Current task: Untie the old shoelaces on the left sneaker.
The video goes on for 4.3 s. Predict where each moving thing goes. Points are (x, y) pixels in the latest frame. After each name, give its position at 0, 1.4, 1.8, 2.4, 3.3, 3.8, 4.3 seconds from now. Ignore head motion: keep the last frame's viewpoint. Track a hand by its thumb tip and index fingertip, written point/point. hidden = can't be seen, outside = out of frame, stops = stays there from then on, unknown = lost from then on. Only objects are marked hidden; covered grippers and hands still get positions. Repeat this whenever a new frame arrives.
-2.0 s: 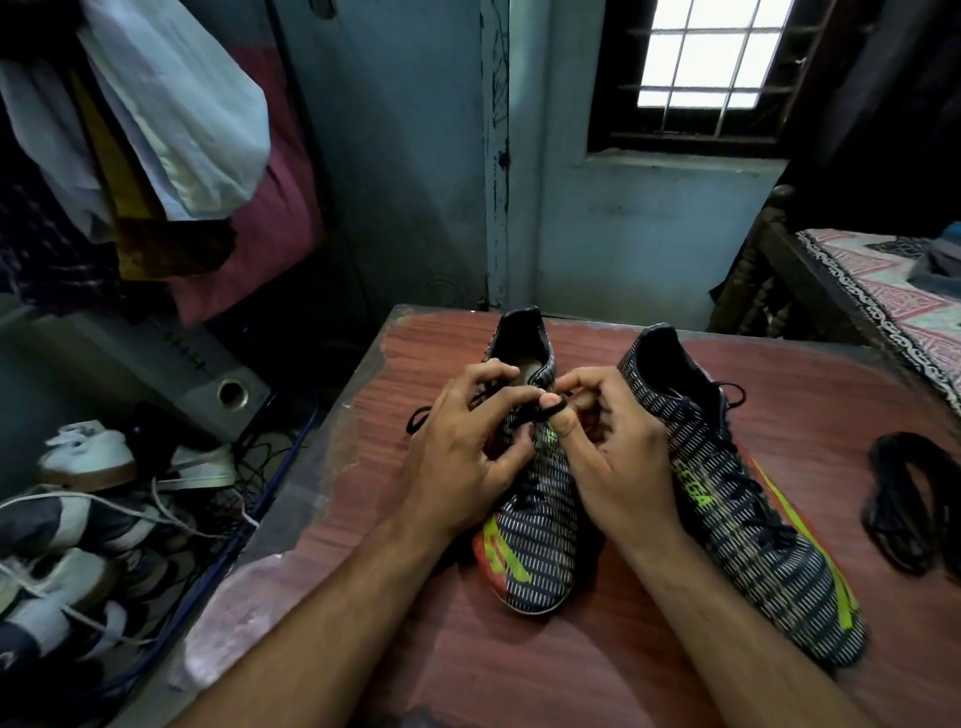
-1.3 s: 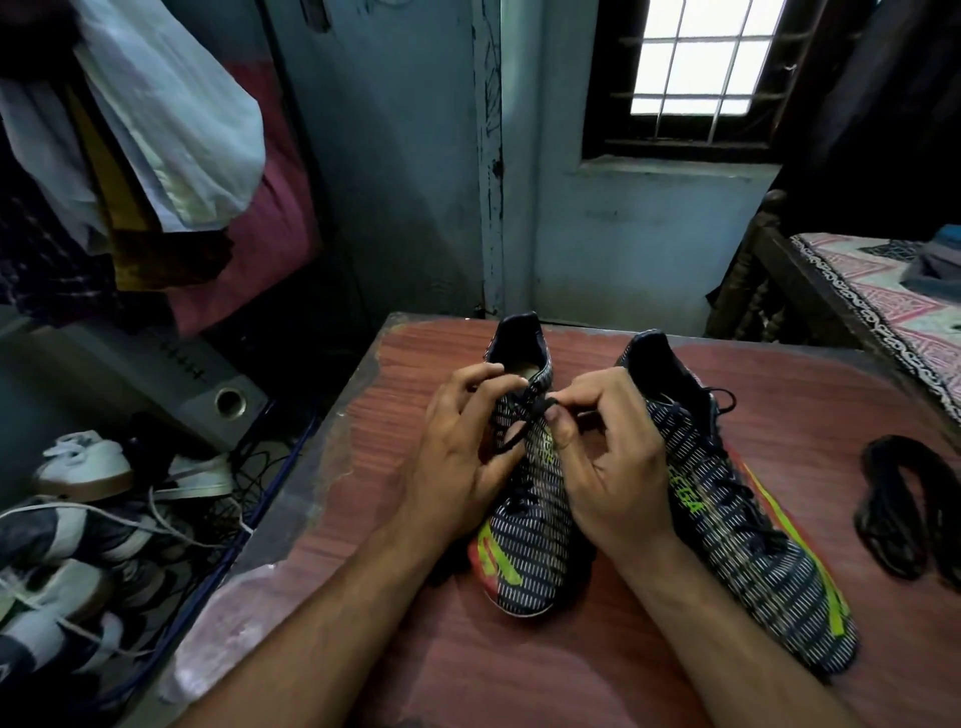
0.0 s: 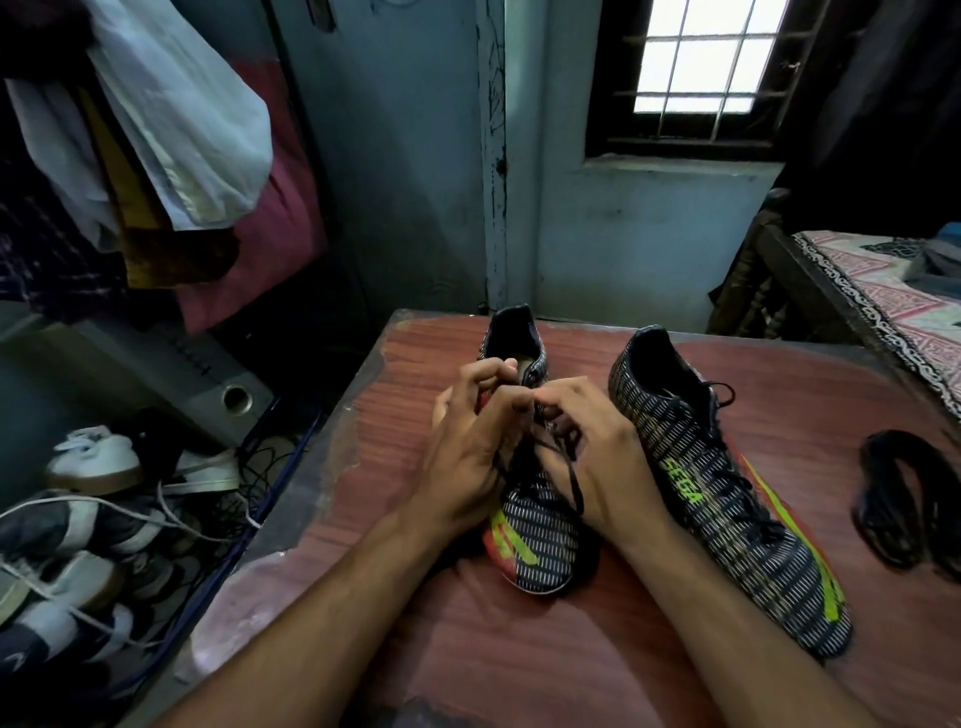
black-and-white patterned sneaker: (526, 462) (527, 462) (526, 467) (525, 459) (526, 444) (527, 441) (521, 447)
black shoelace: (541, 432) (519, 433) (477, 410) (508, 425) (521, 436) (523, 433) (514, 441)
left hand: (521, 407)/(532, 397) (468, 399)/(474, 397) (369, 384)/(399, 350) (515, 445)/(499, 395) (480, 445)/(476, 393) (510, 436)/(518, 414) (504, 430)/(506, 419)
right hand: (528, 432)/(526, 403) (563, 387)/(559, 389) (516, 428)/(522, 396) (558, 424)/(531, 412) (526, 436)/(529, 425) (531, 427)/(535, 429) (524, 434)/(523, 428)

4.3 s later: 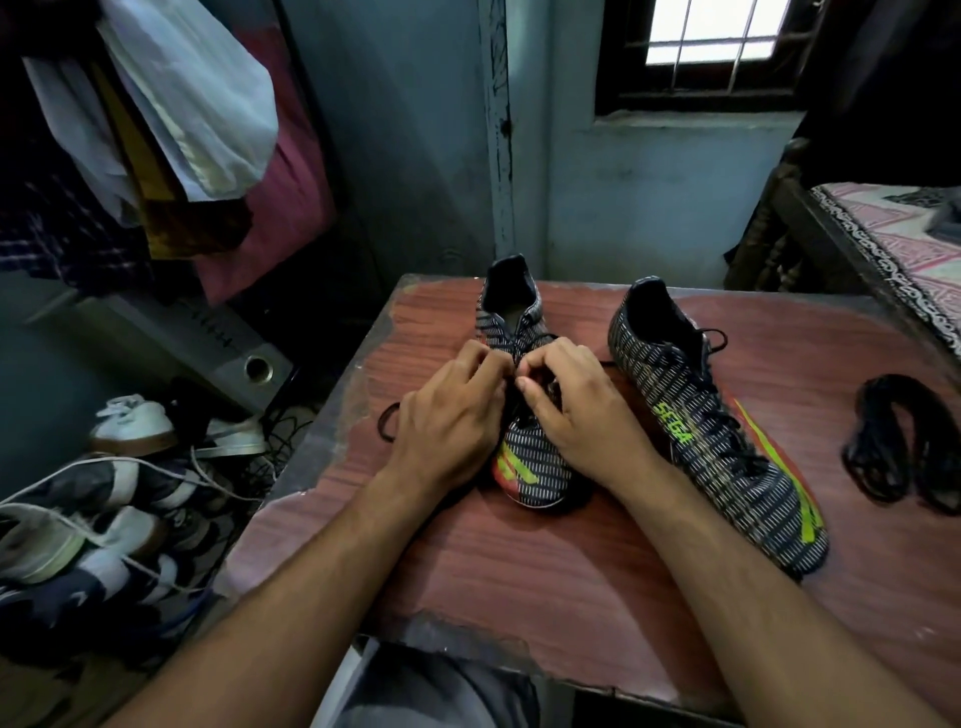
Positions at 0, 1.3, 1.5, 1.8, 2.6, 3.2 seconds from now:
left hand: (503, 380)/(505, 369) (507, 380)/(507, 356) (511, 381)/(512, 361) (494, 366)/(493, 360) (485, 369)/(487, 363) (509, 386)/(514, 363)
right hand: (523, 383)/(522, 377) (522, 364)/(526, 363) (526, 369)/(528, 363) (511, 386)/(510, 364) (503, 386)/(522, 381) (525, 368)/(519, 362)

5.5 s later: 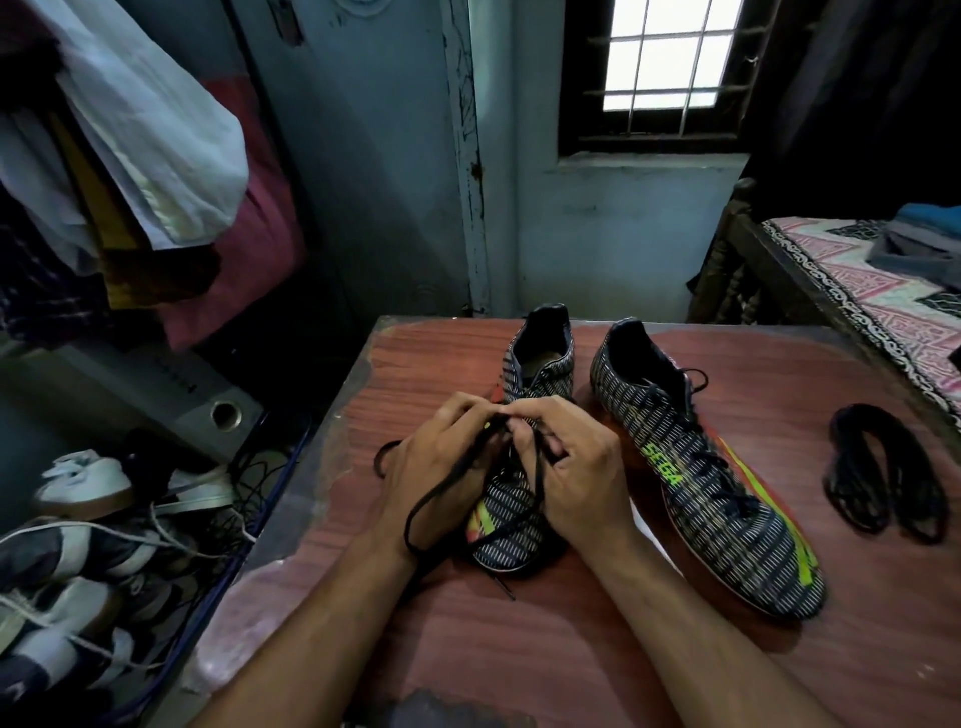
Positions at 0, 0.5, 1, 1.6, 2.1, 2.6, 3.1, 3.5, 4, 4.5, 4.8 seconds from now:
black-and-white patterned sneaker: hidden hidden (521, 450) (523, 451) (533, 453) (525, 455) (526, 454) (510, 437) (497, 428) stops
black shoelace: hidden hidden (484, 418) (505, 406) (556, 384) (540, 422) (547, 435) (523, 437) (499, 420) (495, 421) (488, 420)

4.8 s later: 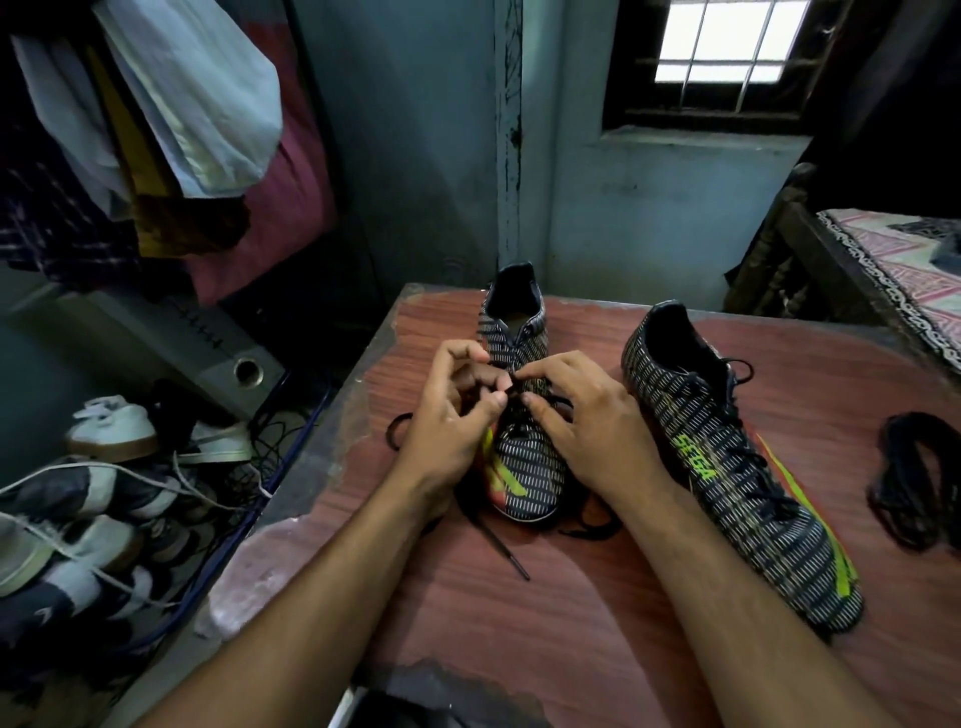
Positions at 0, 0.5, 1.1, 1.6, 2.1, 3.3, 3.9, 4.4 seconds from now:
black shoelace: (515, 395) (503, 403) (523, 396) (529, 386) (534, 384) (520, 377) (538, 377) (550, 369)
left hand: (504, 397)/(489, 363) (507, 426)/(486, 378) (516, 412)/(511, 386) (500, 394)/(497, 360) (524, 369)/(531, 360) (526, 368)/(528, 356) (523, 366)/(525, 354) (537, 370)/(528, 342)
right hand: (525, 396)/(520, 374) (517, 399)/(512, 386) (560, 385)/(558, 377) (574, 373)/(549, 352) (540, 355)/(543, 348) (530, 380)/(528, 369) (531, 382)/(534, 359) (560, 354)/(556, 359)

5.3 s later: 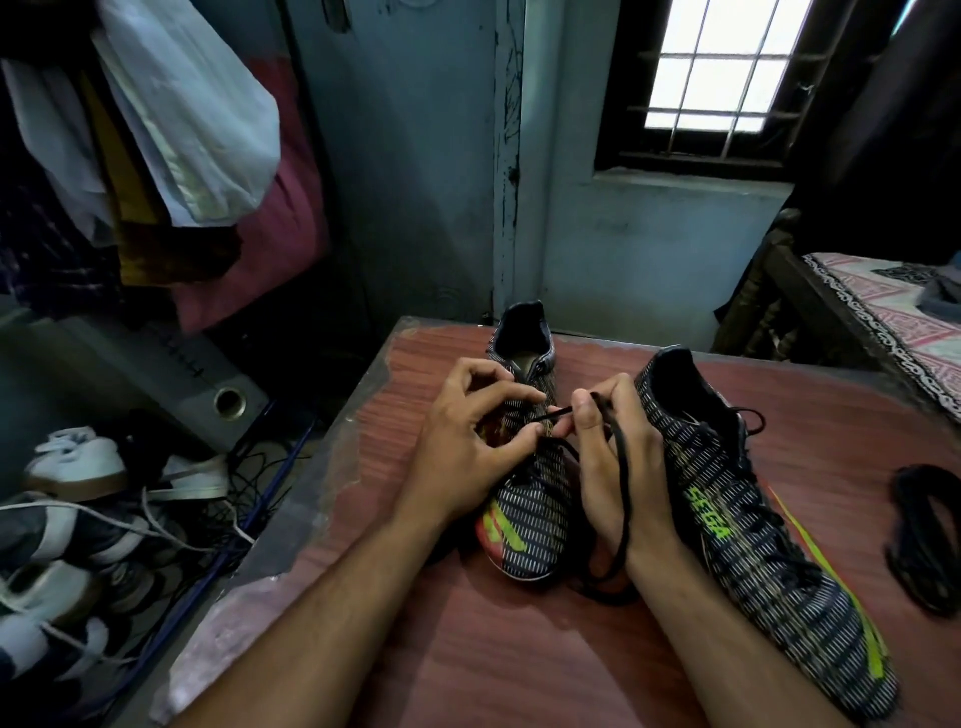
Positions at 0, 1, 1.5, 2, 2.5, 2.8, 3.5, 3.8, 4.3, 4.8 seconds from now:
black-and-white patterned sneaker: (524, 452) (528, 449) (527, 439) (525, 449) (526, 442) (535, 448) (534, 431) (541, 429) (535, 423) (534, 424)
black shoelace: (571, 414) (569, 435) (598, 469) (535, 464) (521, 481) (517, 498) (508, 456) (528, 463) (533, 452) (530, 447)
left hand: (538, 423)/(537, 394) (539, 425)/(521, 376) (533, 417)/(516, 385) (491, 377)/(519, 386) (462, 475)/(470, 414) (511, 508)/(521, 456) (460, 506)/(489, 458) (488, 507)/(536, 418) (501, 444)/(517, 427) (523, 443)/(526, 432)
right hand: (580, 390)/(582, 414) (584, 409)/(577, 404) (642, 385)/(635, 390) (550, 404)/(531, 401) (529, 476)/(555, 477) (517, 478)/(525, 495) (542, 459)/(538, 427) (573, 427)/(568, 417) (570, 443)/(565, 430) (534, 449)/(529, 432)

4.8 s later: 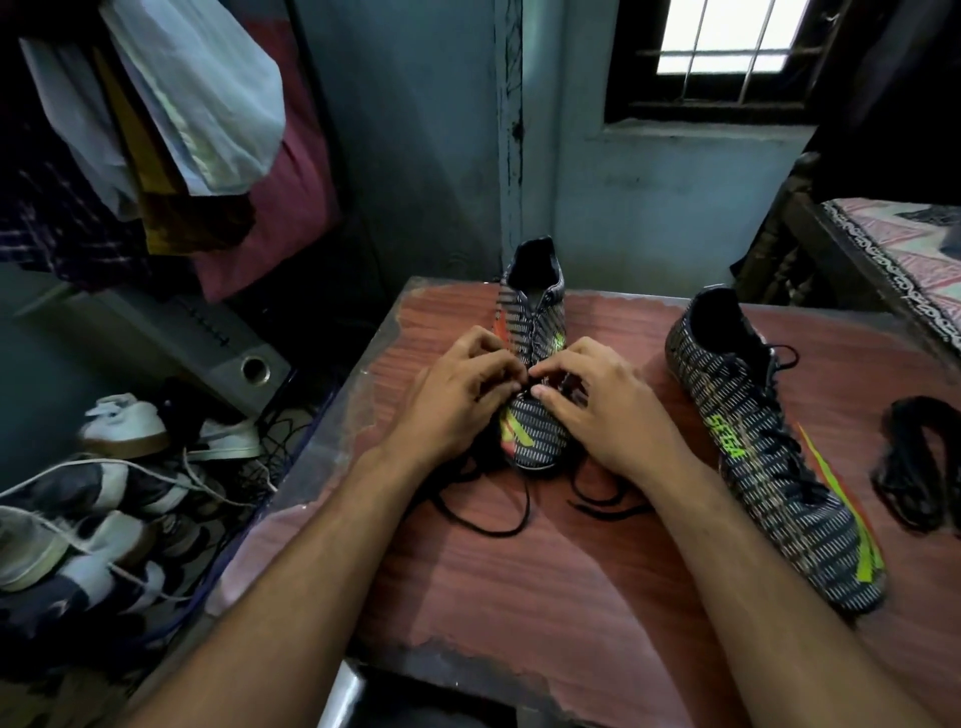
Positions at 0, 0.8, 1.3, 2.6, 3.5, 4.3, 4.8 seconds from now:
black shoelace: (527, 384) (536, 383) (532, 377) (534, 367) (532, 363) (542, 371) (528, 376)
left hand: (521, 382)/(524, 373) (521, 374)/(522, 369) (518, 376)/(521, 369) (509, 357)/(507, 350) (511, 363)/(508, 352) (520, 368)/(515, 362) (526, 387)/(527, 358)
right hand: (532, 388)/(527, 373) (531, 396)/(539, 378) (529, 381)/(527, 370) (525, 375)/(535, 360) (530, 368)/(537, 343) (533, 357)/(536, 348) (536, 363)/(529, 359)

